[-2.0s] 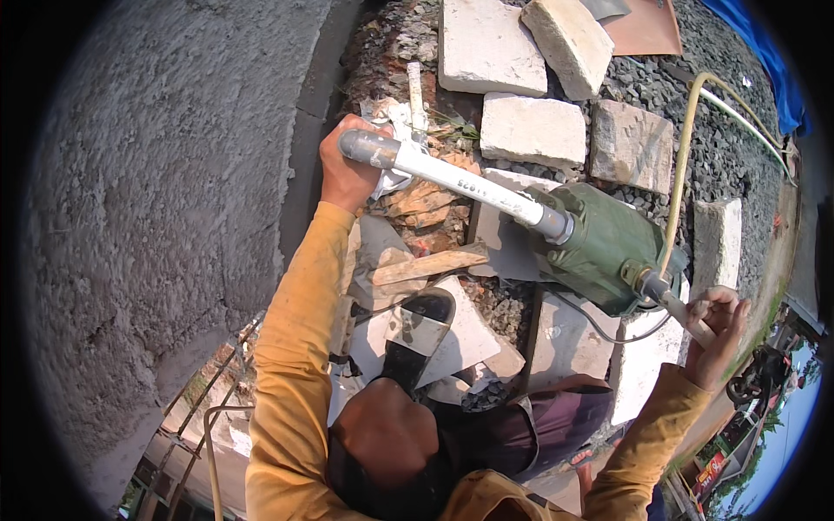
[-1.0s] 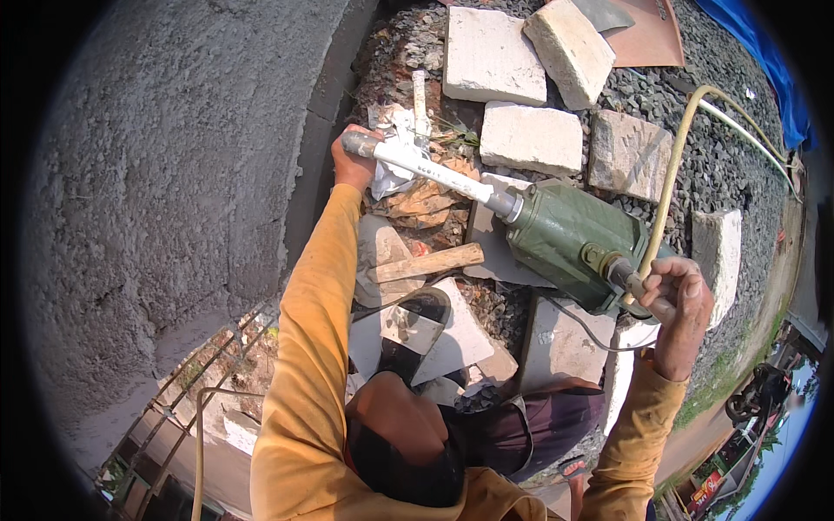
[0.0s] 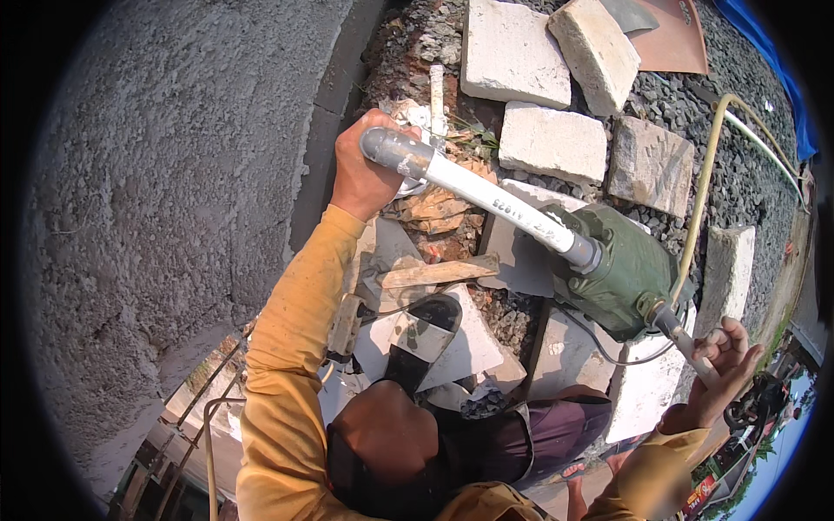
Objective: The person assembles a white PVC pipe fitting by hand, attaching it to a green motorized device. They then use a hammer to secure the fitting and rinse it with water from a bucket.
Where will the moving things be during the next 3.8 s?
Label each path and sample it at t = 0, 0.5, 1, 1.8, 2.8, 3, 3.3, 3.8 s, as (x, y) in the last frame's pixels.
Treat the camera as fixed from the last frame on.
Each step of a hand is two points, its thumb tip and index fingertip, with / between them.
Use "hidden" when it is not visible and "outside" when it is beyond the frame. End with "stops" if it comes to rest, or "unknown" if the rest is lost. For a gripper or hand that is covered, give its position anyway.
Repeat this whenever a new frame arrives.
white PVC pipe with grey elbow: (480, 193) (438, 172) (439, 178) (478, 200) (454, 186) (452, 188) (415, 178) (437, 185)
green water pump: (616, 271) (593, 262) (595, 259) (614, 276) (601, 266) (607, 264) (585, 251) (598, 258)
left hand: (418, 134)/(400, 146) (396, 138)/(384, 142) (402, 137)/(392, 143) (422, 134)/(403, 155) (403, 127)/(387, 151) (398, 130)/(382, 152) (369, 130)/(360, 151) (386, 128)/(373, 153)
right hand: (760, 351)/(728, 324) (722, 293)/(700, 292) (714, 297)/(690, 305) (745, 337)/(717, 325) (717, 326)/(694, 321) (737, 345)/(713, 332) (696, 307)/(681, 303) (723, 322)/(701, 317)

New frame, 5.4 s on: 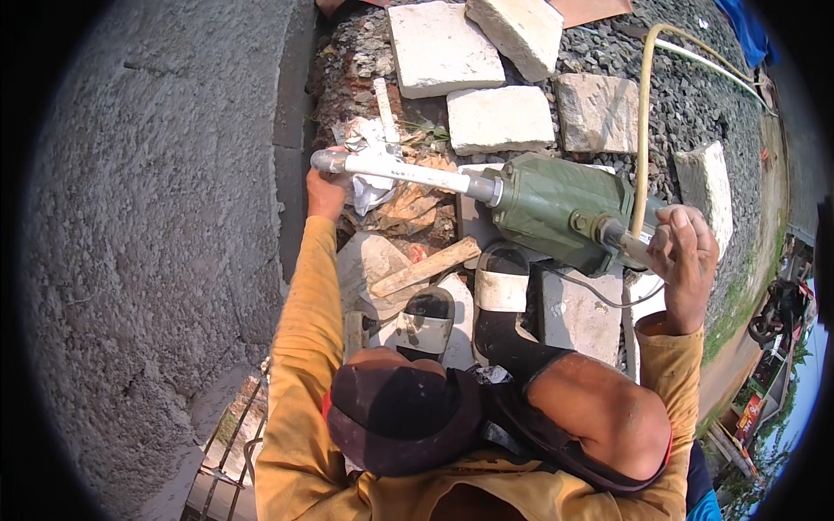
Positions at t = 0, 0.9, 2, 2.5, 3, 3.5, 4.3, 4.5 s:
white PVC pipe with grey elbow: (397, 171) (394, 166) (371, 161) (369, 159) (369, 161) (365, 161) stops
wooden-handled hammer: (422, 270) (422, 270) (390, 307) (355, 325) (360, 311) (358, 233) (375, 300) (373, 303)
left hand: (350, 162)/(346, 152) (311, 160)/(313, 140) (476, 200)/(467, 178) (470, 194)/(466, 169) (466, 197)/(463, 168) (467, 196)/(465, 166) (465, 196)/(438, 171) (468, 197)/(439, 171)
right hand: (681, 210)/(661, 215) (542, 328)/(548, 294) (377, 271)/(383, 268) (349, 253)/(348, 244) (343, 256)/(346, 250) (342, 255)/(343, 243) (354, 262)/(354, 252) (351, 266)/(352, 253)

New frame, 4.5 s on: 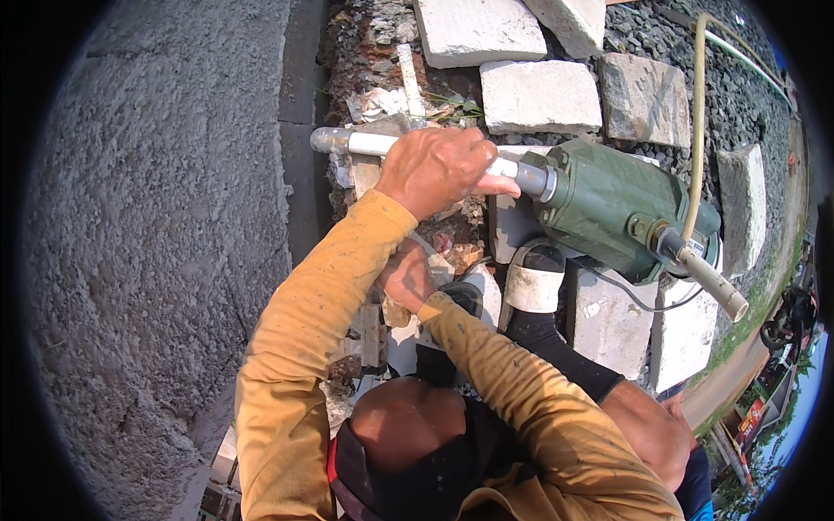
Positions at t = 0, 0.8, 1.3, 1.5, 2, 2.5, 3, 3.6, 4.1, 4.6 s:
white PVC pipe with grey elbow: (383, 146) (379, 148) (380, 160) (384, 170) (375, 153) (339, 141) (385, 136) (336, 77) (306, 33) outside
wooden-handled hammer: (394, 302) (414, 256) (434, 262) (446, 265) (257, 456) stops
left hand: (511, 192)/(477, 159) (505, 192)/(470, 158) (489, 220)/(459, 183) (473, 243)/(461, 207) (467, 245)/(486, 227) (414, 275)/(407, 264) (377, 274)/(374, 267) (341, 305)/(344, 299) (317, 324)/(324, 313) (343, 502)/(319, 469)
right hand: (369, 260)/(370, 245) (410, 290)/(422, 278) (437, 293)/(451, 278) (445, 289)/(460, 275) (366, 178)/(389, 138) (361, 174)/(327, 127) (404, 135)/(390, 113) (365, 92)/(337, 72) (334, 63)/(286, 57) (307, 81)/(228, 73)

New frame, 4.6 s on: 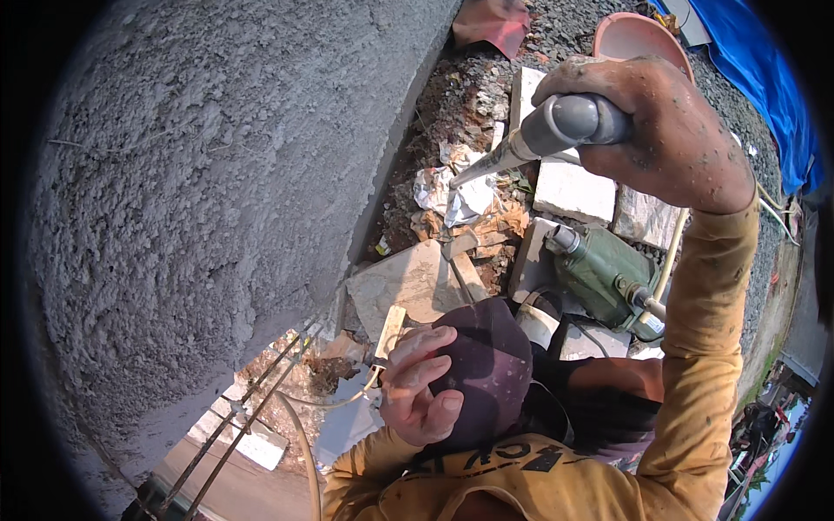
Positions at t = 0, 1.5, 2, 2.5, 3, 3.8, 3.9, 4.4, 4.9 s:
white PVC pipe with grey elbow: (584, 120) (515, 134) (501, 163) (511, 180) (512, 185) (594, 95) (742, 81) hidden (595, 102)
left hand: (436, 396)/(430, 360) (464, 371)/(451, 338) (462, 362)/(449, 336) (480, 352)/(470, 324) (489, 354)/(473, 324) (455, 359)/(441, 335) (455, 370)/(444, 343) (465, 350)/(454, 324) (449, 355)/(443, 332)
right hand: (559, 147)/(529, 116) (553, 157)/(534, 136) (523, 160)/(513, 152) (519, 166)/(511, 160) (533, 177)/(524, 173) (594, 138)/(561, 103) (619, 114)/(583, 76) (677, 118)/(637, 41) (600, 147)/(572, 103)

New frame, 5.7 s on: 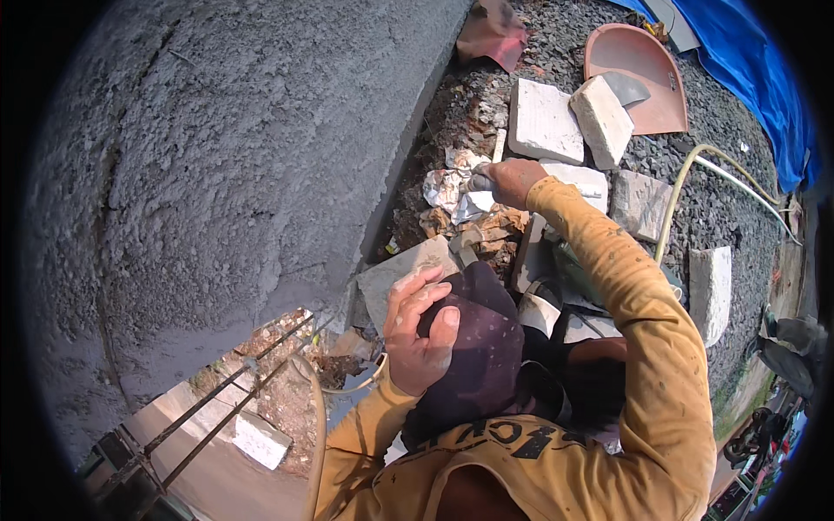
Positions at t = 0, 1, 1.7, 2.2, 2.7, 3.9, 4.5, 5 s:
white PVC pipe with grey elbow: (483, 182) (523, 101) (598, 38) (513, 117) (479, 145) (494, 105) (447, 157) (582, 163)
left hand: (447, 319)/(442, 299) (436, 335)/(423, 304) (400, 346)/(399, 311) (400, 315)/(400, 285) (399, 305)/(402, 278) (363, 321)/(377, 293) (431, 250)/(429, 233) (572, 182)/(579, 165)
right hand: (497, 168)/(488, 161) (542, 113)/(517, 87) (569, 75)/(539, 49) (533, 130)/(520, 114) (508, 153)/(491, 141) (523, 131)/(503, 110) (463, 162)/(455, 159) (455, 179)/(451, 175)

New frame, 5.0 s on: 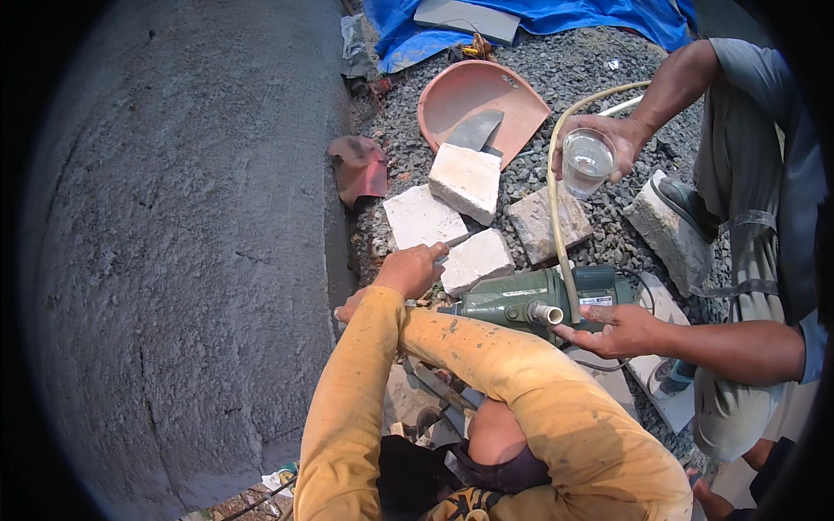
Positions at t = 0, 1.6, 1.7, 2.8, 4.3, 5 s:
white PVC pipe with grey elbow: (446, 245) (333, 249) (347, 277) (408, 298) (431, 295) (431, 295)
small wooden block: hidden (306, 446) (306, 446) (403, 440) (407, 434) (400, 439)
left hand: (440, 271)/(441, 250) (203, 334)/(214, 317) (203, 335)/(216, 318) (409, 453)/(397, 456) (423, 443)/(400, 425) (414, 443)/(392, 431)
right hand: (358, 325)/(357, 322) (332, 281)/(321, 279) (338, 282)/(328, 279) (398, 310)/(396, 299) (421, 428)/(426, 427) (422, 432)/(425, 430)

